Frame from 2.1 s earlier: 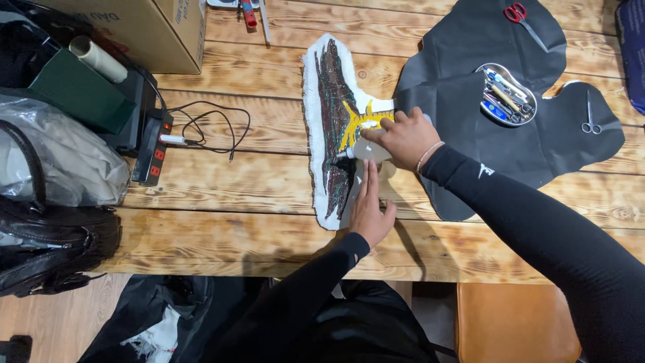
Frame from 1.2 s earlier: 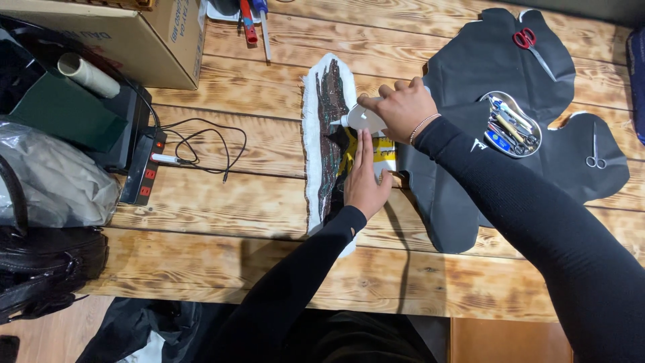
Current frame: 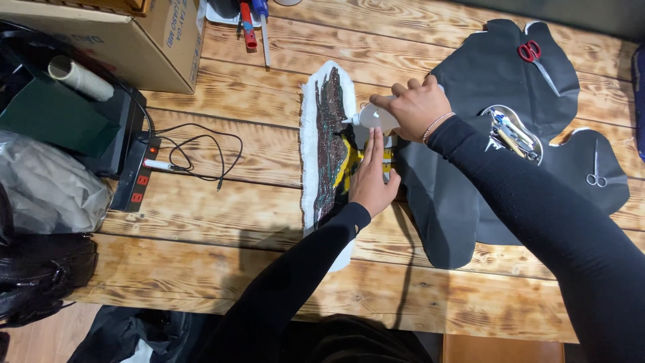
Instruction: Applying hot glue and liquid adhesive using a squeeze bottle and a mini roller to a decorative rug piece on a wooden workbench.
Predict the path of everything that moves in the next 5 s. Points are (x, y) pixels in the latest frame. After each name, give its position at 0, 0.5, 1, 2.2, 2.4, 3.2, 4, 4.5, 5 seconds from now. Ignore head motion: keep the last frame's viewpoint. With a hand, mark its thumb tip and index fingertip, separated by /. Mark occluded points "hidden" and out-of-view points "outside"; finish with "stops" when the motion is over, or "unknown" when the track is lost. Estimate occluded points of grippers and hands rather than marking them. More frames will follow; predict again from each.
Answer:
translucent squeeze bottle: (379, 118) (398, 122) (375, 84) (368, 98) (377, 114) (402, 150) (405, 146) (411, 171) (409, 191)
left hand: (392, 171)/(373, 125) (406, 179)/(389, 132) (392, 137)/(368, 91) (396, 148)/(363, 111) (402, 162)/(369, 124) (423, 207)/(392, 162) (424, 204)/(398, 157) (431, 230)/(406, 181) (431, 251)/(403, 202)
right hand: (397, 137)/(372, 97) (418, 133)/(387, 106) (395, 101)/(367, 67) (388, 117)/(356, 80) (394, 130)/(364, 95) (422, 164)/(390, 133) (425, 155)/(397, 128) (433, 182)/(402, 153) (429, 205)/(397, 172)

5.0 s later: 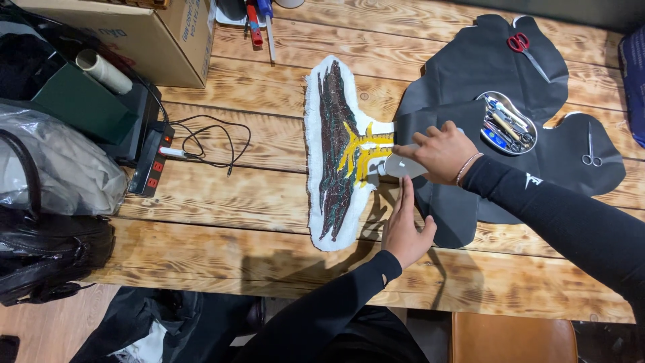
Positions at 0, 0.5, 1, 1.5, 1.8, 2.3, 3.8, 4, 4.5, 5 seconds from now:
translucent squeeze bottle: (407, 164) (409, 141) (404, 153) (389, 177) (384, 191) (377, 196) (384, 146) (387, 123) (391, 86) (379, 119)
left hand: (430, 219)/(402, 175) (431, 195)/(405, 153) (429, 205)/(401, 162) (420, 229)/(386, 188) (417, 245)/(381, 203) (409, 252)/(375, 208) (413, 198)/(379, 158) (414, 175)/(382, 135) (413, 137)/(383, 94) (412, 165)/(377, 129)
right hand: (427, 178)/(395, 149) (430, 152)/(398, 127) (425, 162)/(391, 138) (403, 180)/(375, 165) (399, 193)/(369, 178) (390, 195)/(364, 181) (401, 162)/(372, 131) (404, 138)/(377, 108) (405, 104)/(381, 69) (397, 132)/(367, 106)

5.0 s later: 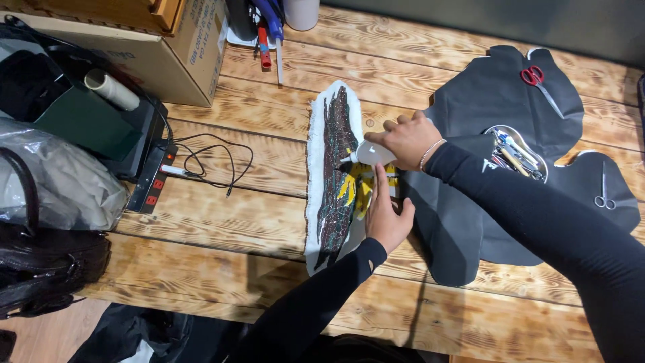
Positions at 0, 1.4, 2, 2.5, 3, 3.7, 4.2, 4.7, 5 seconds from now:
translucent squeeze bottle: (378, 151) (395, 211) (382, 209) (374, 209) (365, 204) (322, 173) (320, 156) stops
left hand: (409, 201)/(375, 162) (386, 203)/(383, 201) (391, 202)/(382, 195) (384, 195)/(379, 191) (385, 197)/(339, 170) (329, 195)/(313, 157) (329, 179)/(325, 126) (320, 177)/(324, 125) (321, 177)/(324, 125)
right hand: (396, 164)/(367, 136) (393, 216)/(378, 189) (378, 216)/(372, 188) (385, 206)/(369, 202) (367, 218)/(364, 191) (383, 196)/(376, 177) (391, 183)/(381, 175) (371, 154)/(367, 144) (362, 146)/(360, 138)

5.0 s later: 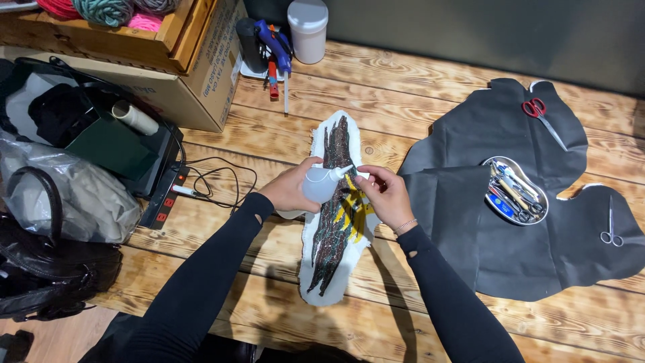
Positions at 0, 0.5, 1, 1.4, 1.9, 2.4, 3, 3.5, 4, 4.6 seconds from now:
translucent squeeze bottle: (317, 187) (315, 187) (291, 194) (282, 196) (278, 199) (294, 181) (276, 150) (261, 134) (252, 135) (252, 135)
blue hot glue gun: (275, 46) (275, 46) (275, 46) (275, 46) (275, 46) (275, 46) (275, 46) (275, 46) (275, 46) (292, 54)
left hand: (317, 209)/(322, 159) (316, 209)/(316, 158) (295, 220)/(296, 175) (288, 222)/(290, 178) (287, 224)/(288, 178) (301, 200)/(293, 156) (290, 162)/(269, 126) (275, 139)/(243, 111) (270, 151)/(228, 125) (298, 92)/(292, 86)
right hand: (358, 181)/(357, 172) (374, 179)/(372, 174) (383, 195)/(382, 191) (384, 197)/(383, 193) (384, 198)/(382, 192) (381, 199)/(379, 194) (356, 180)/(354, 176) (312, 113)/(315, 110) (281, 94)/(293, 91) (297, 80)/(314, 82)

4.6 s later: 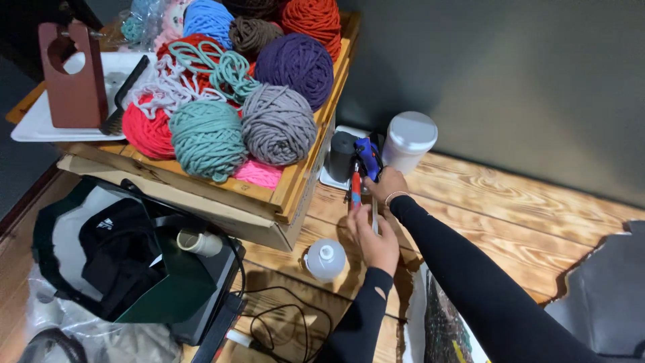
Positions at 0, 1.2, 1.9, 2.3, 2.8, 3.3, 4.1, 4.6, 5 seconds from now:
red-handled mini roller: (356, 187) (377, 168) (460, 292) outside outside outside outside outside outside
blue hot glue gun: (369, 159) (367, 165) (354, 164) stops
left hand: (382, 217)/(374, 207) (379, 208)/(372, 202) (456, 336)/(448, 320) (399, 337)/(386, 323) outside outside outside stops
right hand: (363, 179)/(382, 179) (358, 184)/(369, 183) (455, 311)/(444, 306) outside outside outside outside outside outside

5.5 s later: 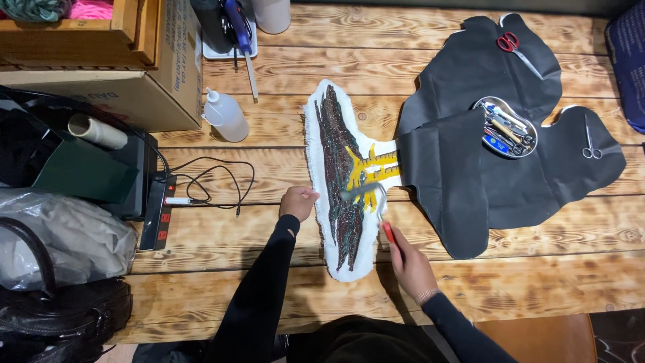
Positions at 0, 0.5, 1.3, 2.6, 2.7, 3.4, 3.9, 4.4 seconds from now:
red-handled mini roller: (386, 225) (385, 232) (373, 190) (376, 174) (390, 169) (376, 173) (401, 170) (385, 173)
right hand: (392, 246)/(395, 225) (391, 252)/(394, 231) (383, 208)/(382, 190) (396, 175)/(390, 167) (409, 170)/(402, 162) (398, 172)/(393, 166) (418, 173)/(410, 164) (408, 176)/(399, 169)

